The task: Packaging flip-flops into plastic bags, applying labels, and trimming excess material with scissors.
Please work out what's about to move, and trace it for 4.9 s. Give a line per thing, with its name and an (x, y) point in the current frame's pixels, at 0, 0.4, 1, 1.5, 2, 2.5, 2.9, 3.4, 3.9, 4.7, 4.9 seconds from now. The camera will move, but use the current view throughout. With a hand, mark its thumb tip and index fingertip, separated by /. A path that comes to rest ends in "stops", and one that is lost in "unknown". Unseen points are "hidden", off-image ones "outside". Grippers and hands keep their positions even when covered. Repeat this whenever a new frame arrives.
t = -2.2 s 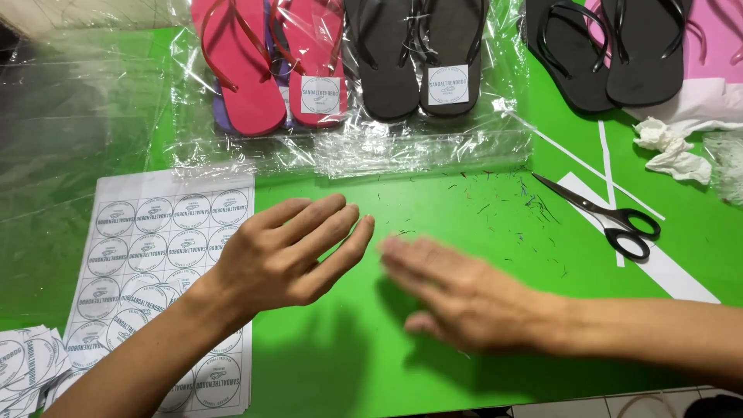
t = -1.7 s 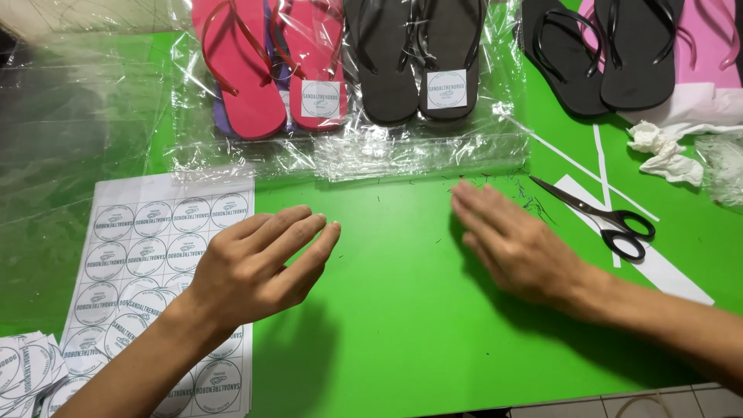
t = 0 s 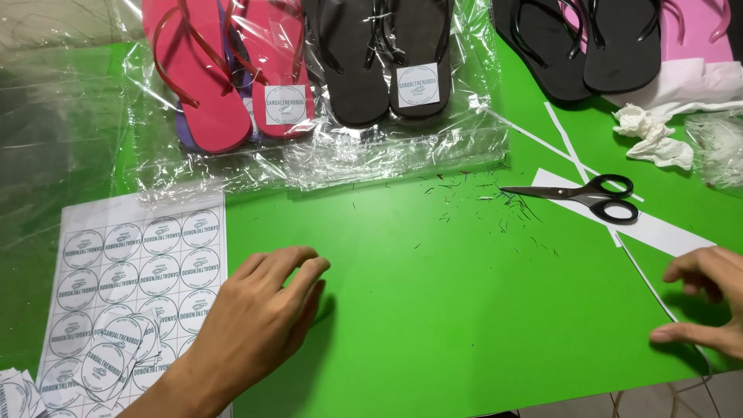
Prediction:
black flip-flop (left foot): (546, 46) (546, 46) (546, 46) (546, 46) (546, 46) (546, 46) (546, 46) (546, 46) (565, 27) (365, 264) (364, 264)
black flip-flop (right foot): (621, 29) (621, 29) (621, 29) (621, 29) (621, 29) (621, 29) (621, 29) (620, 2) (662, 34) (479, 295) (472, 295)
thin white paper strip: (664, 307) (727, 231) outside stops
left hand: (320, 285)/(321, 266) (326, 284)/(325, 272) (370, 299)/(320, 230) (523, 246)/(504, 177) (420, 207)/(433, 193) (459, 271)/(473, 236) (472, 226)/(478, 224) (467, 239)/(481, 233) (463, 222)/(471, 207) (314, 211)/(331, 181) (314, 212)/(330, 181)
right hand: (654, 334)/(668, 279) (715, 237)/(720, 229) (563, 293)/(545, 245) (544, 344)/(522, 307) (438, 308)/(407, 254) (487, 234)/(474, 197) (539, 179)/(538, 169) (580, 20)/outside outside (460, 284)/(442, 274) (454, 295)/(442, 261)

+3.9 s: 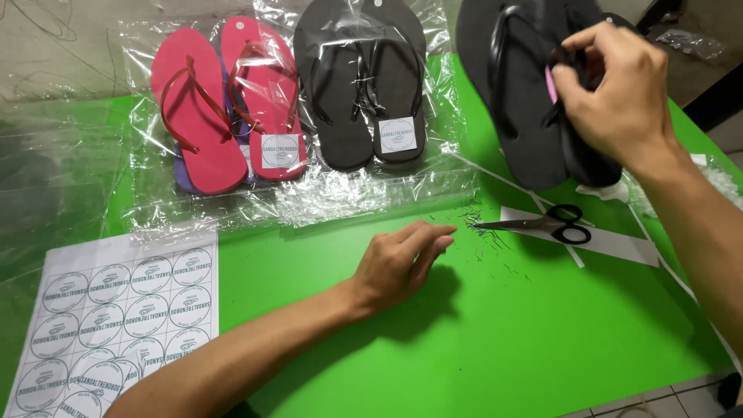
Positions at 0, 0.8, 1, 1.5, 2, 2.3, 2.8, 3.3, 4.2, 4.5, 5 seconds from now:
black flip-flop (left foot): (514, 87) (357, 293) (355, 294) (352, 297) (355, 295) (363, 303) (377, 312) (377, 313) (379, 314) stops
black flip-flop (right foot): (586, 93) (465, 313) (459, 314) (458, 311) (455, 307) (456, 300) (456, 302) (456, 300) (448, 309) stops
left hand: (447, 245)/(453, 233) (312, 241)/(326, 214) (311, 242)/(324, 215) (303, 245)/(297, 226) (314, 238)/(328, 224) (323, 244)/(325, 218) (353, 261)/(349, 237) (367, 283)/(364, 247) (367, 283)/(370, 244) (369, 290)/(370, 246) (374, 289)/(368, 245)
right hand: (563, 67)/(568, 53) (448, 303)/(431, 294) (444, 314)/(431, 280) (472, 237)/(472, 227) (469, 250)/(475, 255) (469, 267)/(464, 252) (480, 240)/(461, 232) (457, 276)/(443, 238) (439, 286)/(413, 247) (437, 250)/(433, 249) (437, 251)/(419, 236)

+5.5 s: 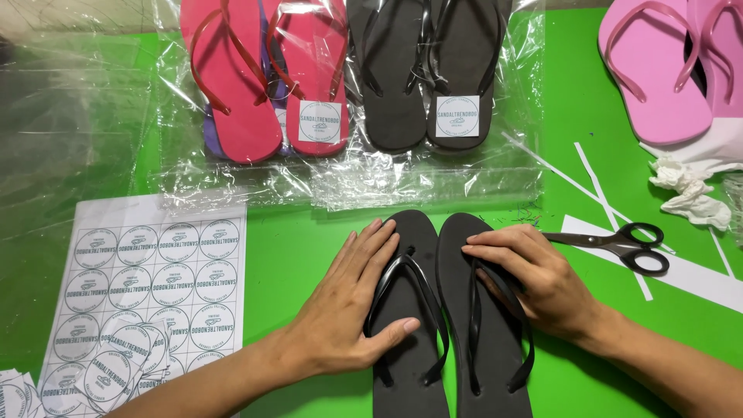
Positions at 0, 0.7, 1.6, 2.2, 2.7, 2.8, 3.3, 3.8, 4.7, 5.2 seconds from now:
black flip-flop (left foot): (409, 320) (409, 320) (409, 320) (409, 320) (409, 320) (409, 320) (406, 328) (397, 323) (396, 342) (395, 343)
black flip-flop (right foot): (488, 325) (488, 325) (488, 325) (488, 325) (488, 325) (488, 325) (488, 325) (501, 369) stops
crumpled white tissue: (688, 193) (688, 193) (688, 193) (688, 193) (688, 193) (688, 193) (688, 193) (688, 193) (564, 202) (382, 214)
left hand: (416, 323)/(402, 237) (398, 295)/(398, 260) (394, 297)/(397, 259) (404, 310)/(395, 242) (378, 297)/(387, 259) (381, 302)/(387, 261) (383, 304)/(387, 258) (380, 288)/(364, 289) (415, 328)/(419, 272) (413, 328)/(397, 286)
right hand: (478, 271)/(468, 248) (482, 273)/(468, 250) (479, 272)/(467, 246) (484, 274)/(471, 243) (477, 264)/(471, 243) (480, 267)/(472, 244) (482, 259)/(478, 243) (558, 230)/(520, 210) (589, 235)/(569, 208) (392, 240)/(374, 225)

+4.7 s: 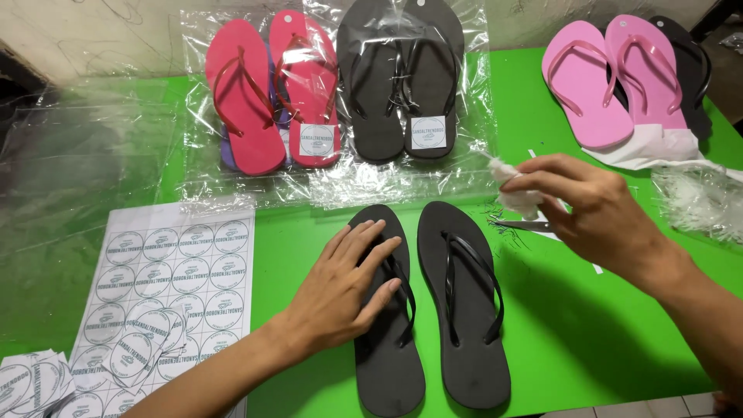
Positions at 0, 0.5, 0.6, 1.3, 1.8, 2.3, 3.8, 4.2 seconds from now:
black flip-flop (left foot): (385, 311) (385, 316) (386, 317) (381, 308) (380, 311) (380, 310) (388, 296) (390, 294)
crumpled white tissue: (519, 189) (370, 205) (370, 214) (378, 222) (349, 213) (357, 208) (373, 325) (372, 346)
left hand: (398, 285)/(400, 241) (398, 291)/(383, 258) (397, 288)/(381, 256) (379, 282)/(343, 207) (378, 281)/(320, 200) (357, 268)/(323, 204) (375, 270)/(394, 237) (376, 268)/(397, 238)
right hand: (533, 205)/(513, 183) (377, 218)/(362, 204) (390, 229)/(367, 227) (389, 242)/(385, 241) (355, 232)/(356, 229) (351, 215)/(340, 199) (390, 358)/(369, 346) (395, 374)/(380, 370)

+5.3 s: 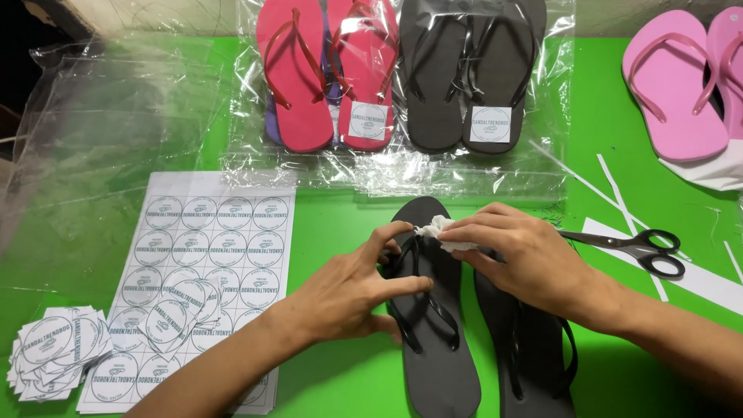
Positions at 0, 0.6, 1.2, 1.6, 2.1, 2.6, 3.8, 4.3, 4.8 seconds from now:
black flip-flop (right foot): (528, 343) (528, 343) (528, 343) (528, 343) (536, 329) (535, 324) (533, 322) (539, 323) (540, 329)
crumpled white tissue: (445, 232) (423, 276) (466, 190) (520, 238) (516, 206) (504, 229) (535, 240) (504, 237) (506, 212)
left hand: (403, 334)/(428, 285) (404, 335)/(409, 296) (409, 362)/(413, 293) (442, 345)/(449, 276) (492, 371)/(498, 297) (500, 354)/(491, 297) (499, 336)/(487, 279) (485, 330)/(489, 278) (484, 328)/(479, 268)
right hand: (452, 256)/(438, 239) (449, 275)/(435, 277) (487, 214)/(468, 206) (546, 269)/(524, 252) (535, 235)/(520, 219) (529, 253)/(513, 237) (566, 253)/(550, 242) (535, 243)/(515, 239) (531, 235)/(513, 225)

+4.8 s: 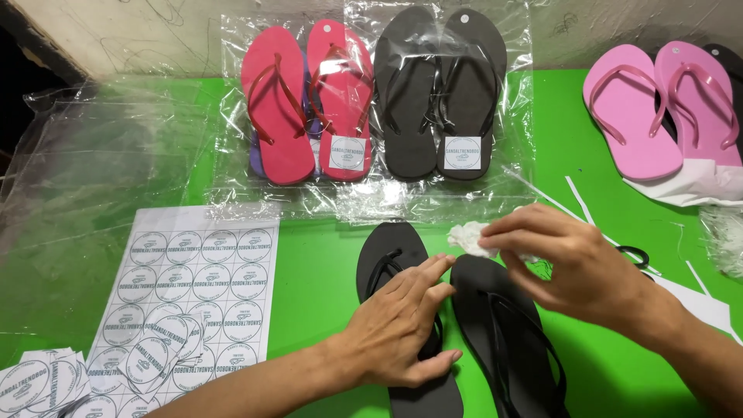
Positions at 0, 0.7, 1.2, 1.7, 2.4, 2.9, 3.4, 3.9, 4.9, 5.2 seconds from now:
black flip-flop (right foot): (511, 351) (513, 349) (515, 343) (523, 348) (528, 352) (525, 353) (509, 354) (511, 356) (480, 354) (487, 362)
crumpled white tissue: (472, 238) (464, 331) (526, 343) (506, 335) (506, 309) (505, 288) (479, 296) (517, 311) (554, 273) (503, 279)
left hand: (460, 353)/(453, 293) (455, 363)/(464, 287) (462, 364)/(481, 307) (462, 361)/(474, 300) (463, 359)/(471, 299) (480, 373)/(480, 279) (480, 371)/(466, 309) (477, 372)/(464, 311) (469, 328)/(442, 308) (468, 346)/(454, 314)
right hand: (497, 259)/(479, 250) (463, 370)/(475, 366) (553, 380)/(527, 361) (544, 376)/(512, 356) unknown

